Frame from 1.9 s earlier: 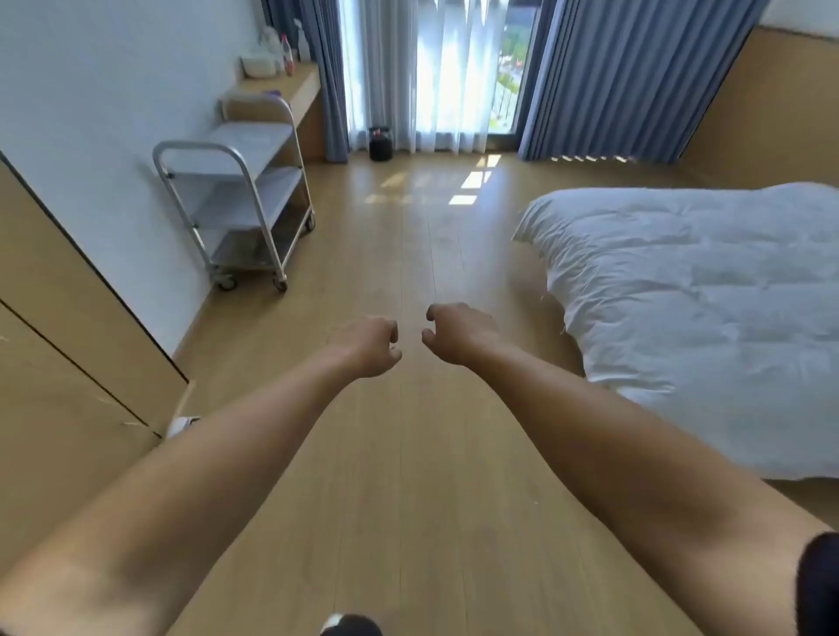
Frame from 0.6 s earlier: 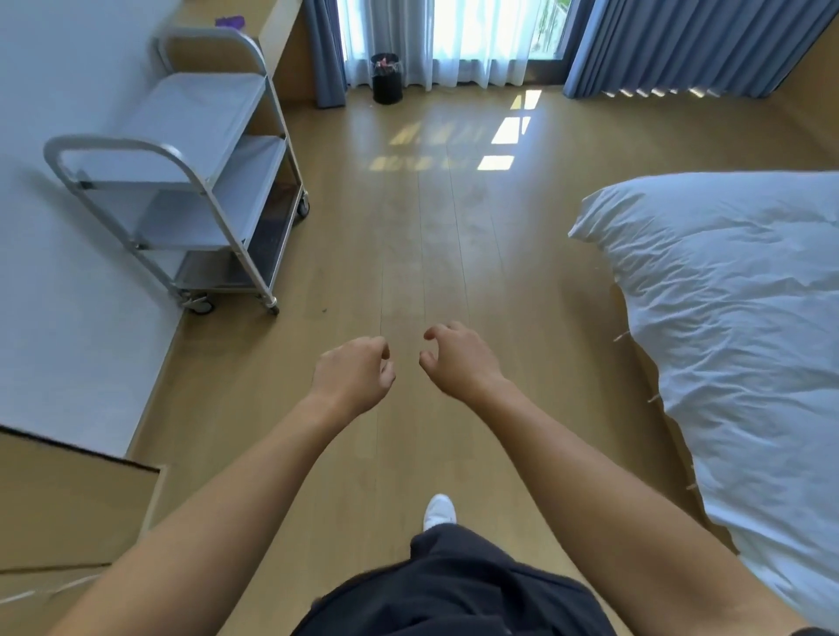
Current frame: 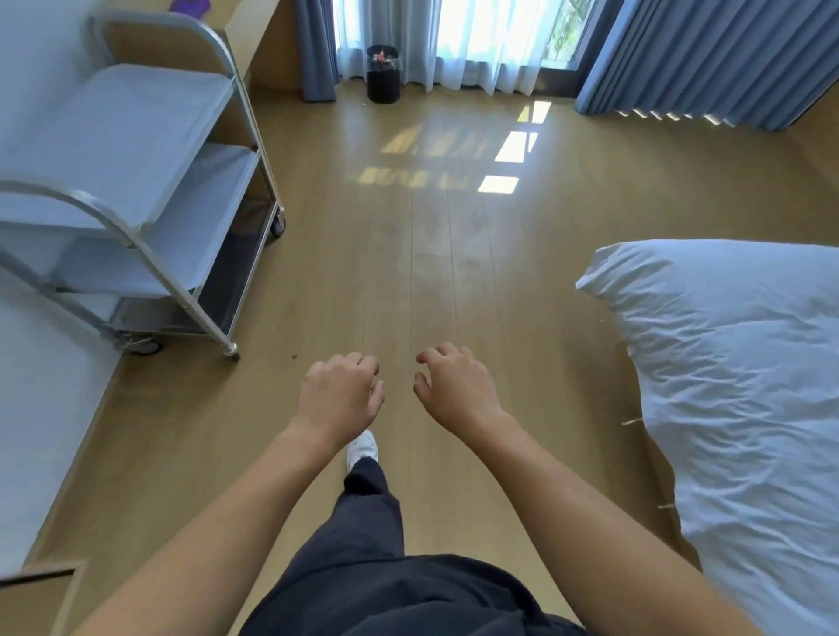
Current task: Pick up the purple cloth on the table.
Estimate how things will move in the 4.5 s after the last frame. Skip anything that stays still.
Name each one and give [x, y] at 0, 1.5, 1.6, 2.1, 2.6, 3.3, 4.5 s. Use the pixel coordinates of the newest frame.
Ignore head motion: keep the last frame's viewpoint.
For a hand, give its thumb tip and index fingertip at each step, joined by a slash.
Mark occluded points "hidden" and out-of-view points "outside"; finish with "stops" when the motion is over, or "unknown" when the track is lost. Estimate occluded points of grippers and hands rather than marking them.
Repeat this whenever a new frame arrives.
purple cloth: [190, 7] [190, 7] [190, 7] [190, 7] [190, 7] [200, 17] outside
left hand: [377, 381]/[367, 377] [327, 27]/[323, 34] [314, 11]/[311, 19] outside outside [191, 7]/[178, 3] outside
right hand: [418, 369]/[422, 356] [342, 24]/[344, 30] [329, 9]/[331, 16] outside outside [193, 5]/[173, 2] outside

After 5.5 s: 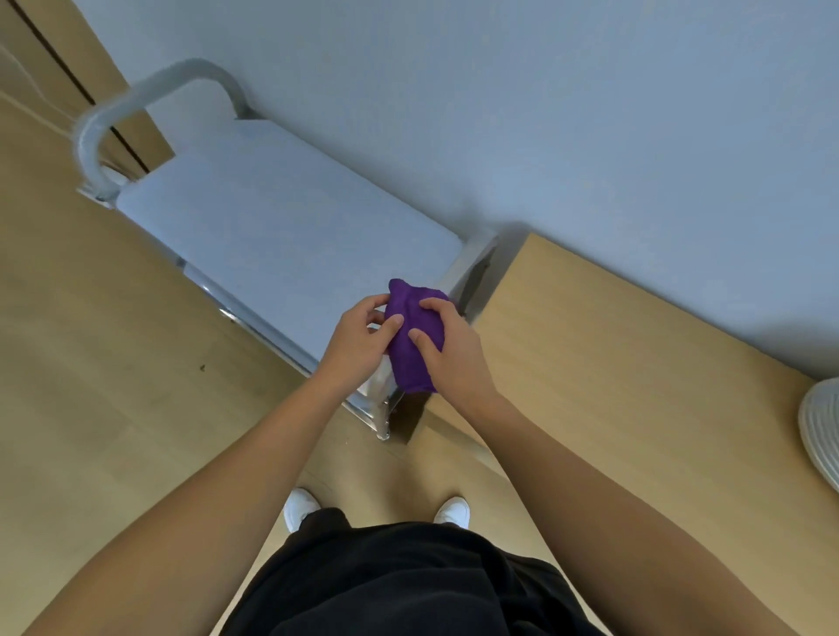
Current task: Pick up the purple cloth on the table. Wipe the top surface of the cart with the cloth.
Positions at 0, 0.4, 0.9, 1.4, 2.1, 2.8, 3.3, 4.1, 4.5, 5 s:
purple cloth: [414, 334] [217, 312] [175, 239] [188, 196] [212, 209] [185, 203] [227, 208] [285, 181] [265, 152] [257, 146]
left hand: [401, 310]/[397, 293] [165, 323]/[174, 325] [119, 241]/[130, 243] [136, 189]/[147, 190] [136, 204]/[159, 196] [134, 202]/[157, 180] [164, 192]/[183, 179] [198, 177]/[212, 174] [195, 182]/[211, 173] [225, 150]/[242, 128]
right hand: [413, 328]/[423, 300] [211, 305]/[212, 279] [167, 230]/[171, 210] [183, 184]/[197, 171] [192, 213]/[212, 194] [158, 209]/[176, 186] [210, 207]/[235, 189] [271, 171]/[291, 163] [252, 157]/[256, 140] [250, 165]/[262, 149]

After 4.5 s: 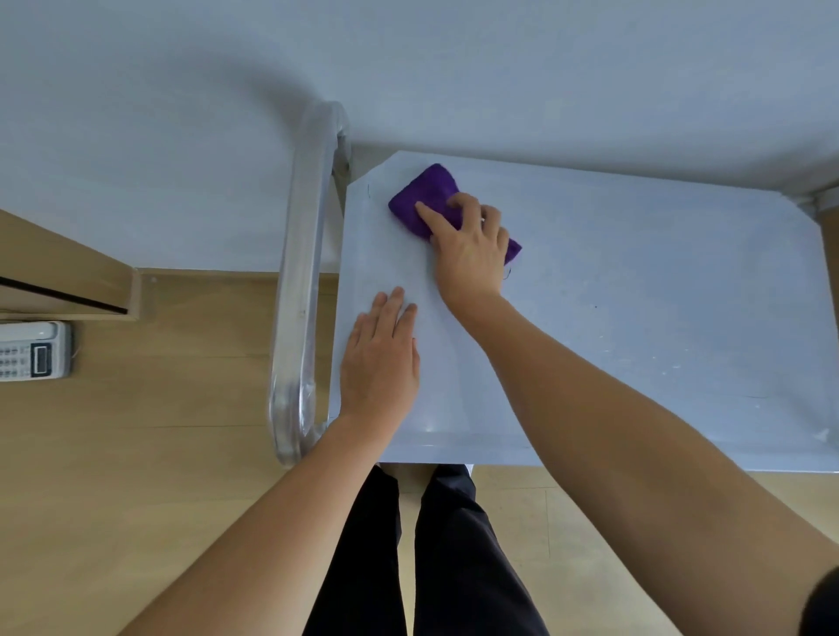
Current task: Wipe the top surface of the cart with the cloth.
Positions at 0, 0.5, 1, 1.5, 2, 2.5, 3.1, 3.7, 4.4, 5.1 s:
purple cloth: [450, 219] [441, 217] [442, 216] [443, 223] [436, 237] [414, 334] [415, 397] [452, 288] [506, 226] [561, 211]
left hand: [405, 341]/[405, 307] [406, 258]/[413, 203] [404, 250]/[412, 195] [410, 262]/[415, 203] [405, 284]/[410, 225] [391, 398]/[389, 333] [404, 475]/[396, 402] [439, 350]/[433, 289] [449, 302]/[437, 264] [482, 316]/[469, 281]
right hand: [445, 242]/[428, 206] [455, 257]/[450, 217] [464, 259]/[446, 216] [467, 266]/[446, 222] [470, 277]/[440, 242] [456, 372]/[421, 341] [460, 435]/[426, 400] [489, 313]/[461, 290] [499, 239]/[502, 204] [538, 229]/[546, 197]

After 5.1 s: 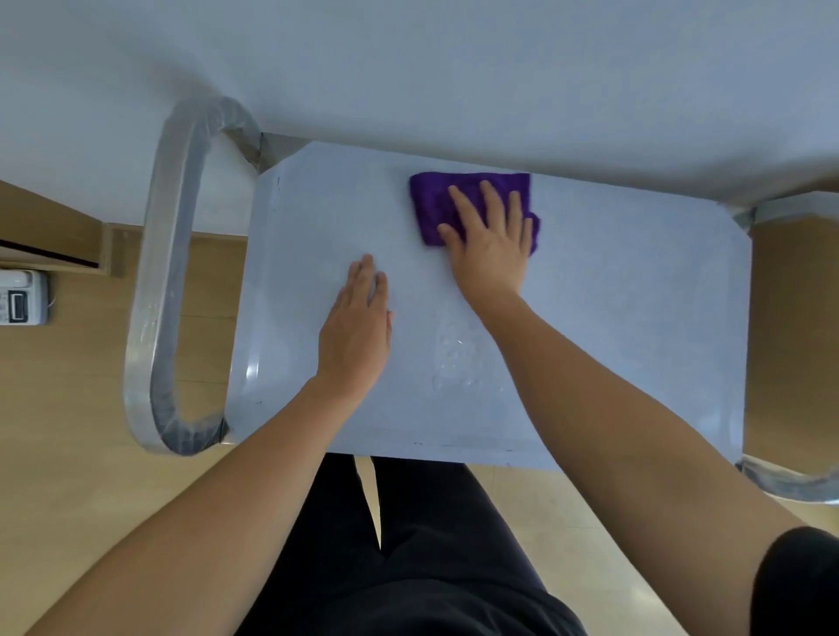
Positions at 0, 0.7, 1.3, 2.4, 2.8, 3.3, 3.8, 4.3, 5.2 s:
purple cloth: [473, 210] [510, 285] [503, 353] [437, 362] [417, 354] [494, 397] [562, 408] stops
left hand: [382, 310]/[374, 275] [388, 354]/[388, 308] [358, 390]/[364, 341] [311, 408]/[318, 363] [312, 407]/[320, 367] [368, 430]/[383, 395] [464, 438]/[478, 403] [492, 426]/[497, 393] [493, 423]/[503, 399]
right hand: [447, 227]/[461, 193] [479, 296]/[500, 263] [473, 365]/[494, 336] [409, 369]/[432, 339] [400, 370]/[410, 340] [473, 410]/[487, 382] [550, 422]/[561, 391] [561, 420]/[564, 387] [549, 424]/[551, 389]

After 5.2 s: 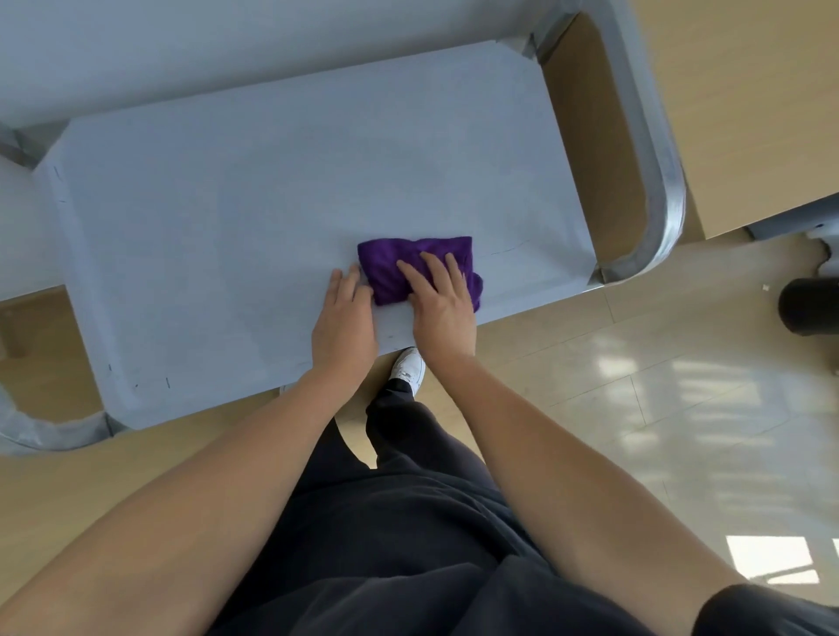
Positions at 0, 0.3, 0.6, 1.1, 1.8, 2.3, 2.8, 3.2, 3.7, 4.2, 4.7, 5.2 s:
purple cloth: [419, 273] [496, 260] [452, 285] [424, 295] [352, 315] [413, 295] [541, 251] [516, 237] [506, 217] [497, 201] [518, 171] [517, 148]
left hand: [366, 316]/[369, 293] [370, 317]/[371, 289] [383, 323]/[392, 293] [333, 326]/[333, 297] [264, 355]/[260, 321] [320, 329]/[329, 299] [449, 295]/[449, 273] [452, 293]/[454, 271] [430, 289]/[432, 266] [422, 271]/[420, 231] [425, 236]/[415, 193] [427, 229]/[415, 187]
right hand: [418, 298]/[405, 265] [494, 281]/[490, 251] [468, 310]/[448, 281] [433, 316]/[418, 289] [334, 330]/[342, 308] [404, 310]/[405, 291] [531, 263]/[532, 245] [510, 258]/[508, 236] [500, 235]/[497, 211] [489, 217]/[487, 191] [501, 184]/[503, 156] [499, 158]/[505, 130]

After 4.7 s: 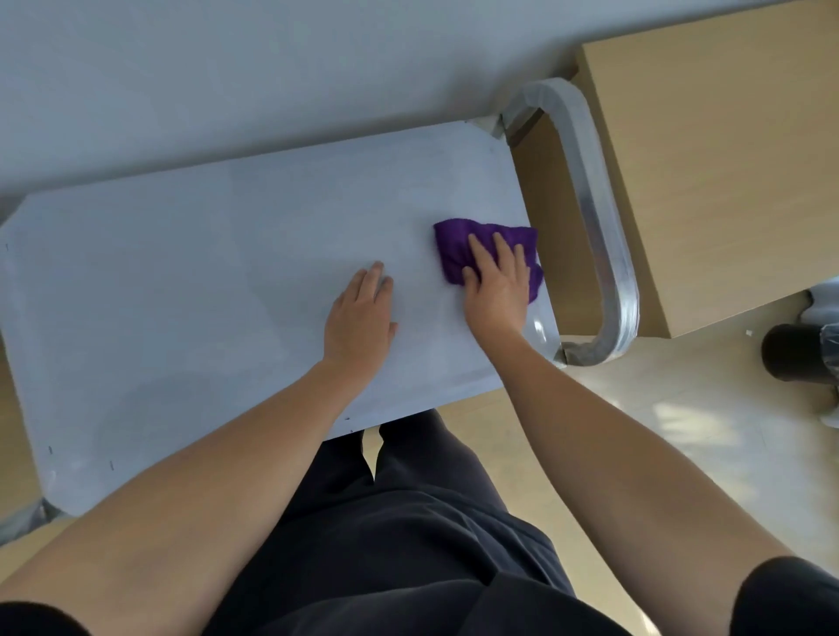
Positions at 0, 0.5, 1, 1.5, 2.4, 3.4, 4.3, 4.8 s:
purple cloth: [488, 257] [488, 233] [478, 206] [443, 177] [395, 182] [396, 252] [409, 255] [330, 297]
left hand: [392, 321]/[383, 277] [395, 313]/[384, 271] [389, 292]/[379, 260] [391, 290]/[382, 255] [434, 204]/[435, 175] [420, 280]/[425, 257] [332, 330]/[309, 296] [296, 341]/[276, 305]
right hand: [470, 269]/[474, 240] [470, 243]/[476, 214] [452, 219]/[461, 187] [419, 190]/[420, 157] [446, 244]/[467, 207] [455, 262]/[446, 221] [375, 273]/[384, 234] [304, 324]/[308, 281]

